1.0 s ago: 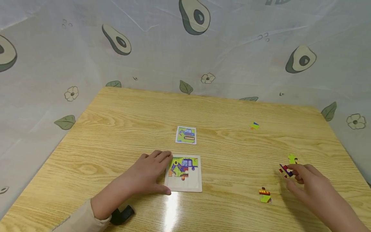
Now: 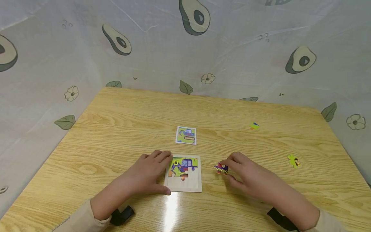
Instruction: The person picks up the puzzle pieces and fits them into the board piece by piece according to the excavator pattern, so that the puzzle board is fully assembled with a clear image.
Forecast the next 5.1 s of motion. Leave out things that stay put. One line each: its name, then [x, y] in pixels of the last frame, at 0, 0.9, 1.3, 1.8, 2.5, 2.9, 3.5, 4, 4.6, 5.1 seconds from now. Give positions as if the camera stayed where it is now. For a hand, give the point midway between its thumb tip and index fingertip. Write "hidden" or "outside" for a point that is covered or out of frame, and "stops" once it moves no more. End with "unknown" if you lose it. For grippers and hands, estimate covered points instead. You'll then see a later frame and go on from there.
purple puzzle piece with yellow-black stripes: [221, 169] [194, 172] [191, 172] [190, 171] [191, 171] [191, 171] [190, 171] [191, 172] stops
right hand: [226, 171] [200, 173] [199, 174] [198, 173] [198, 174] [198, 175] [199, 174] [199, 174] [220, 155] [256, 129]

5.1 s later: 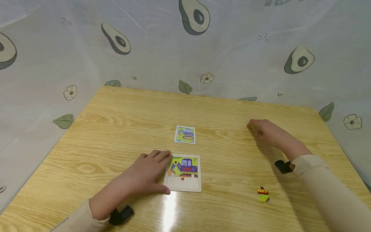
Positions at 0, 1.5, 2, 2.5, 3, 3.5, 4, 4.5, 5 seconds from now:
green and blue corner puzzle piece: [253, 127] [253, 131] [251, 133] [219, 145] [185, 171] [173, 180] [172, 181] stops
right hand: [255, 129] [256, 133] [254, 135] [223, 148] [191, 171] [179, 181] [179, 183] stops

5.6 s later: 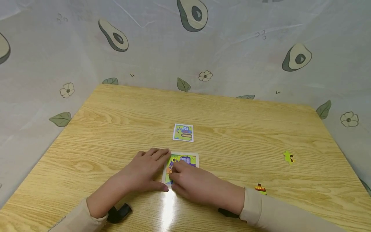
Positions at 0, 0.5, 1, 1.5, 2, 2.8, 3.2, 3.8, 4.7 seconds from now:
lime green puzzle piece with dark red spot: [289, 157] [289, 157] [288, 157] [288, 156] [283, 154] [233, 159] [207, 168] [185, 180] [179, 180]
right hand: [177, 184] [220, 157] unknown

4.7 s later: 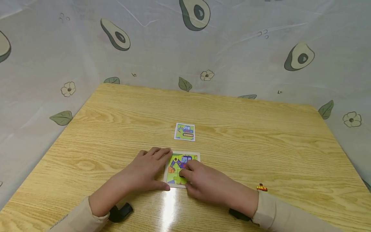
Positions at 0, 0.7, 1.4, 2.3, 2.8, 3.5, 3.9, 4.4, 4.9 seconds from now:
green puzzle piece with red-orange track: [262, 188] [262, 188] [262, 188] [262, 188] [262, 188] [263, 191] [262, 190] [250, 185] [206, 181]
right hand: [188, 181] [189, 182] [187, 181] [212, 180] [252, 186] [266, 194] [264, 193] [252, 188] [213, 182]

